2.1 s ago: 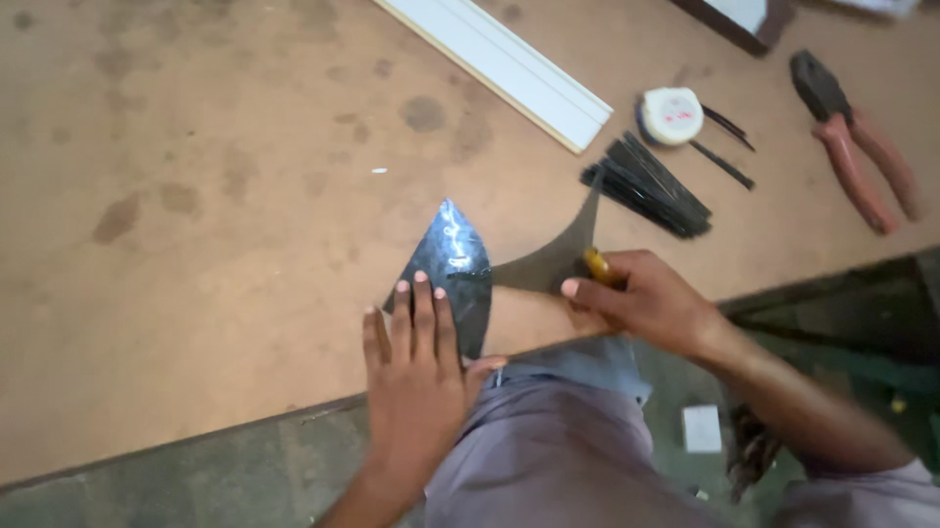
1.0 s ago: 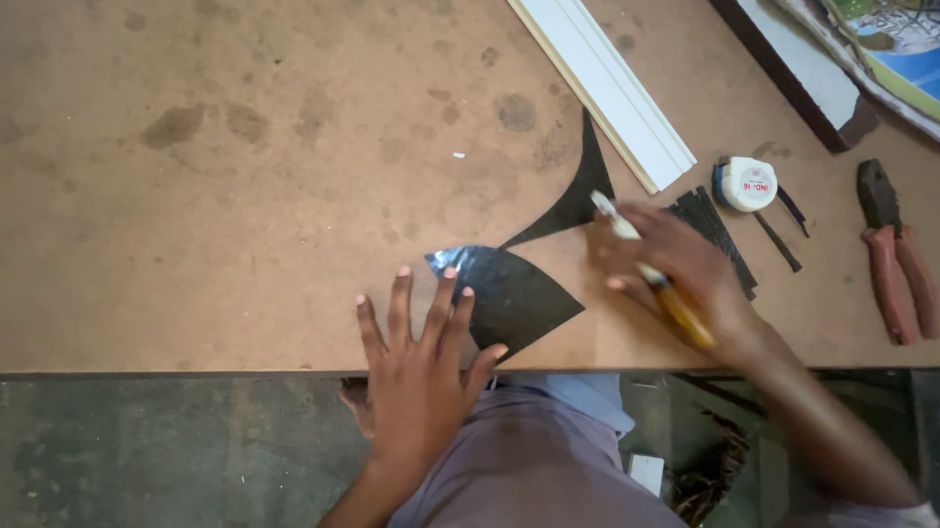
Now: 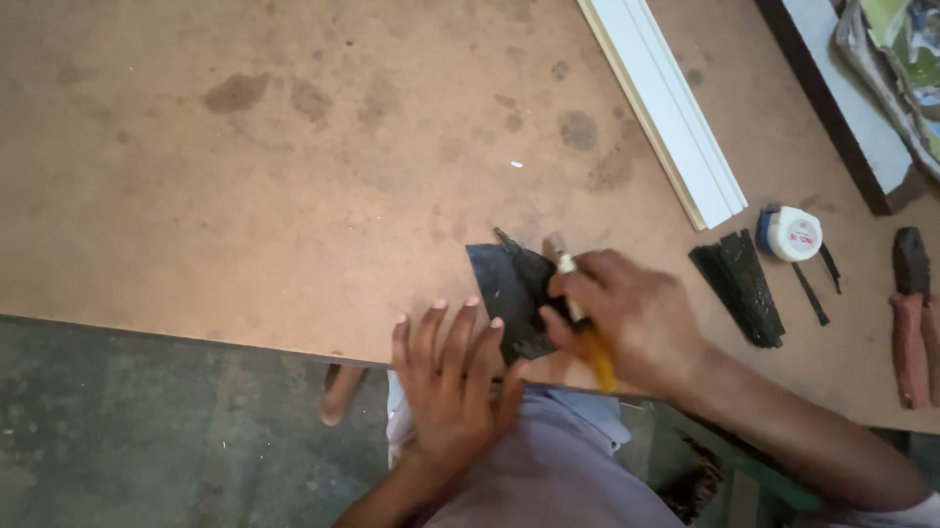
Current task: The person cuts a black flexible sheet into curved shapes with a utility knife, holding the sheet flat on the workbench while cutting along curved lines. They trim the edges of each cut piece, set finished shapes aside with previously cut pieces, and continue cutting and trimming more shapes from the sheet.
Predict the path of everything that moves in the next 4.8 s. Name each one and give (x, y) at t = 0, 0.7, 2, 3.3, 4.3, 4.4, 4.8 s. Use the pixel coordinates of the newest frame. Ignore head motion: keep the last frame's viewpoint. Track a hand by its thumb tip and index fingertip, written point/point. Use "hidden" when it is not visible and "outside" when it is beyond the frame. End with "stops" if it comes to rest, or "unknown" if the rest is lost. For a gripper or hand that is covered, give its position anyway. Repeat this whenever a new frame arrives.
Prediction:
yellow-handled cutter: (580, 315) (634, 342) (645, 336) (657, 341) (579, 279) (581, 277) (572, 300)
black sheet piece with rounded edge: (507, 293) (558, 301) (545, 297) (547, 296) (539, 302) (537, 300) (531, 300)
black concave triangular piece: (535, 279) (529, 312) (514, 320) stops
left hand: (524, 359)/(492, 318) (537, 347)/(524, 276) (516, 345)/(501, 283) stops
right hand: (548, 316)/(561, 287) (600, 330)/(602, 310) (605, 332)/(609, 308) (626, 335)/(626, 292) (545, 255)/(536, 234) (548, 252)/(538, 235) (551, 289)/(542, 247)

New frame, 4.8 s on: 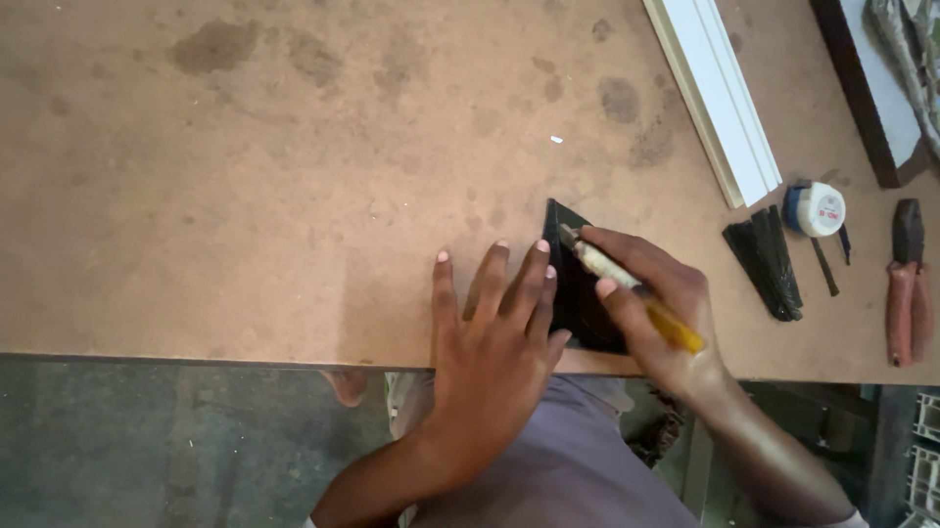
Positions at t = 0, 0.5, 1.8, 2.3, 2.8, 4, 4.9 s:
yellow-handled cutter: (632, 287) (646, 272) (751, 325) (755, 322) (753, 318) (608, 403) (609, 406)
black concave triangular piece: (562, 315) (563, 319) (535, 315) (549, 316) (554, 318) (548, 320) (544, 318)
left hand: (562, 338)/(542, 272) (566, 340)/(545, 273) (550, 340)/(536, 278) (559, 338)/(540, 277) (564, 336)/(543, 274) (526, 352)/(515, 320) (521, 350)/(515, 325)
right hand: (608, 277)/(595, 231) (620, 264)/(603, 227) (777, 321)/(715, 291) (777, 313)/(723, 287) (774, 315)/(724, 283) (579, 365)/(586, 332) (584, 367)/(585, 340)

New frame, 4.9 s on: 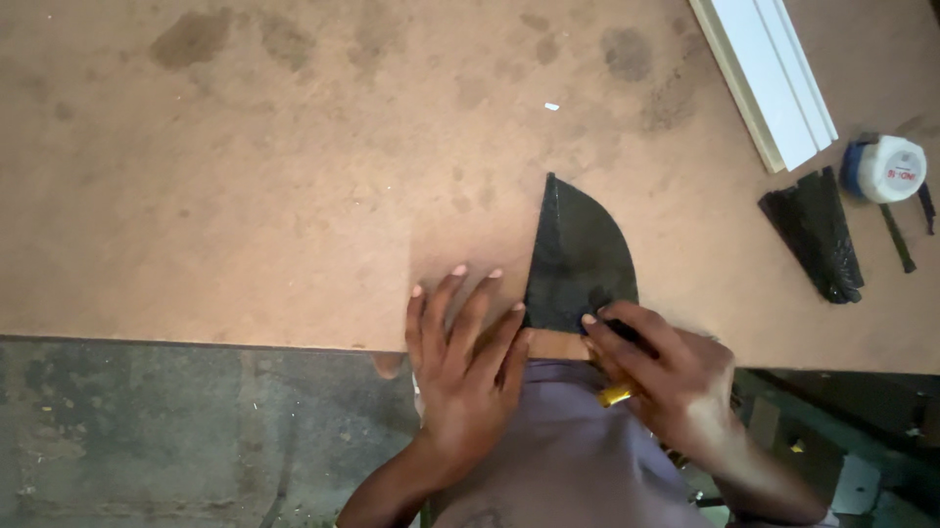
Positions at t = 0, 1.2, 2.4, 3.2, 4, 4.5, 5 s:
yellow-handled cutter: (617, 393) (714, 395) (815, 389) (797, 385) (672, 389) (713, 264) (618, 256)
black concave triangular piece: (549, 299) (541, 298) (560, 294) (554, 293) (555, 292) (560, 290) (568, 290)
left hand: (523, 334)/(515, 308) (519, 333)/(512, 314) (581, 318)/(547, 238) (568, 314)/(542, 241) (569, 313)/(544, 239) (570, 311)/(541, 246) (562, 315)/(545, 258)
right hand: (593, 351)/(592, 323) (661, 359)/(680, 319) (746, 342)/(745, 309) (722, 341)/(724, 311) (643, 353)/(654, 337) (706, 248)/(683, 227) (589, 233)/(592, 211)

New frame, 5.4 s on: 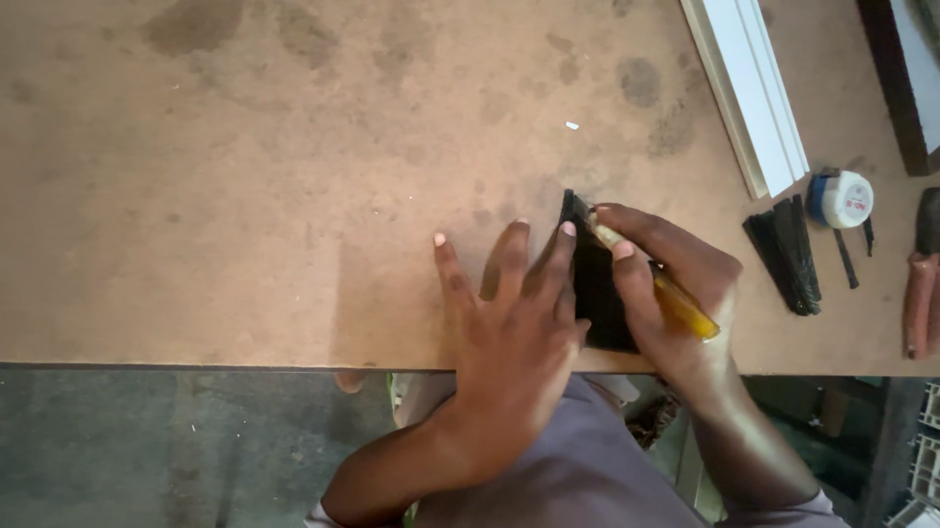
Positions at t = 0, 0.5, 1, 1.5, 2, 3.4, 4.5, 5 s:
yellow-handled cutter: (649, 271) (644, 268) (642, 272) (646, 329) (657, 371) (799, 463) (741, 460) (698, 419)
black sheet piece with rounded edge: (598, 282) (593, 278) (592, 278) (606, 245) (608, 263) (609, 282) (660, 338) (661, 334)
black concave triangular piece: (585, 307) (583, 305) (582, 306) (585, 307) (584, 309) (581, 312) (481, 284) (481, 284)
left hand: (579, 330)/(560, 290) (578, 329)/(560, 282) (576, 331)/(557, 292) (576, 332)/(562, 274) (575, 331)/(558, 276) (584, 321)/(550, 255) (591, 383)/(619, 352) (635, 407)/(649, 357)
right hand: (626, 243)/(609, 212) (619, 241)/(609, 208) (617, 241)/(607, 212) (626, 297)/(611, 265) (630, 333)/(616, 299) (747, 449)/(721, 395) (751, 468)/(724, 458) (704, 418)/(671, 409)

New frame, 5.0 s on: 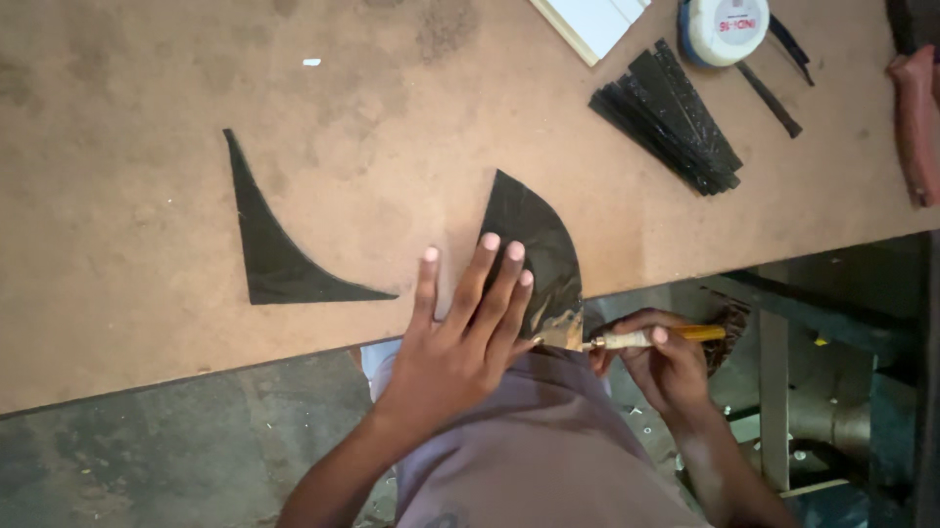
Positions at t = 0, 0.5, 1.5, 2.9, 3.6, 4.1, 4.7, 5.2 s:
yellow-handled cutter: (654, 337) (624, 339) (621, 357) (553, 127) (526, 133) stops
black sheet piece with rounded edge: (538, 257) (559, 280) (563, 289) (422, 193) (426, 141) outside (396, 150) (420, 152)
black concave triangular piece: hidden hidden hidden hidden hidden outside (3, 23) (109, 118)
left hand: (525, 345)/(523, 287) (519, 345)/(537, 297) (512, 343)/(539, 298) (370, 238)/(381, 225) (365, 197)/(351, 184) outside outside (84, 206)/(76, 143)
right hand: (661, 334)/(623, 331) (615, 332)/(587, 333) (614, 338)/(584, 341) (529, 164)/(585, 148) (415, 185)/(442, 167) outside (430, 171)/(372, 174) (703, 101)/(684, 106)

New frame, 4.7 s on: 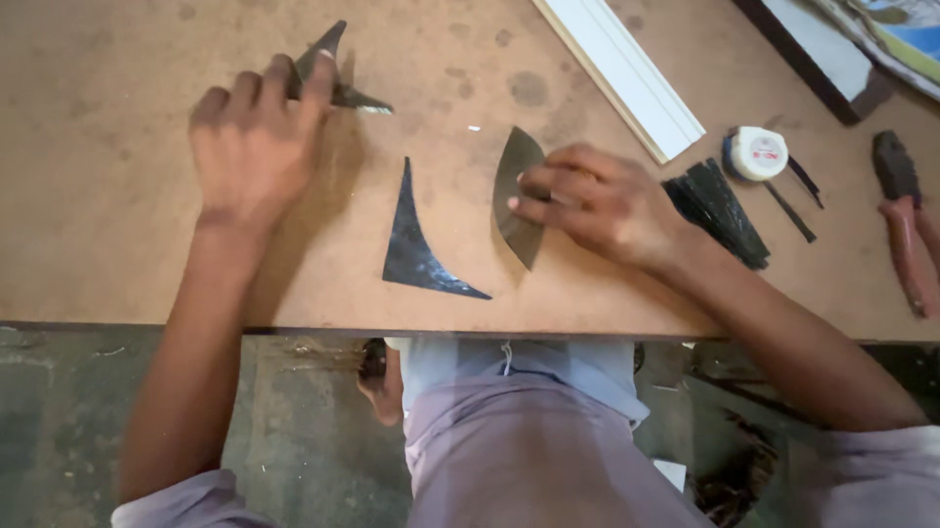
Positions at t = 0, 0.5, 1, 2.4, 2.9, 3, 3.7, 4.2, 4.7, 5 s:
yellow-handled cutter: (608, 206) (608, 206) (608, 206) (601, 204) (671, 199) (700, 213) (704, 209) (697, 206) stops
black sheet piece with rounded edge: (517, 197) (527, 206) (527, 206) (528, 193) (544, 172) (544, 172) (561, 150) (582, 118) (543, 85) (546, 87)
black concave triangular piece: (414, 258) (414, 258) (414, 258) (425, 222) (456, 189) (459, 190) (418, 221) stops
black concave triangular piece: (323, 76) (341, 140) stops
left hand: (310, 103)/(314, 64) (304, 189)/(321, 149) (358, 225)/(350, 200) (543, 233)/(488, 192) (492, 189)/(489, 150) (502, 204)/(491, 165) (568, 196)/(524, 156) (561, 149)/(555, 126) (539, 102)/(550, 66) (544, 106)/(548, 66)
right hand: (549, 207)/(514, 198) (744, 193)/(732, 193) (645, 356)/(643, 358) (599, 218)/(613, 196) (677, 219)/(672, 213) (707, 228)/(685, 217) (704, 229)/(691, 215) stops

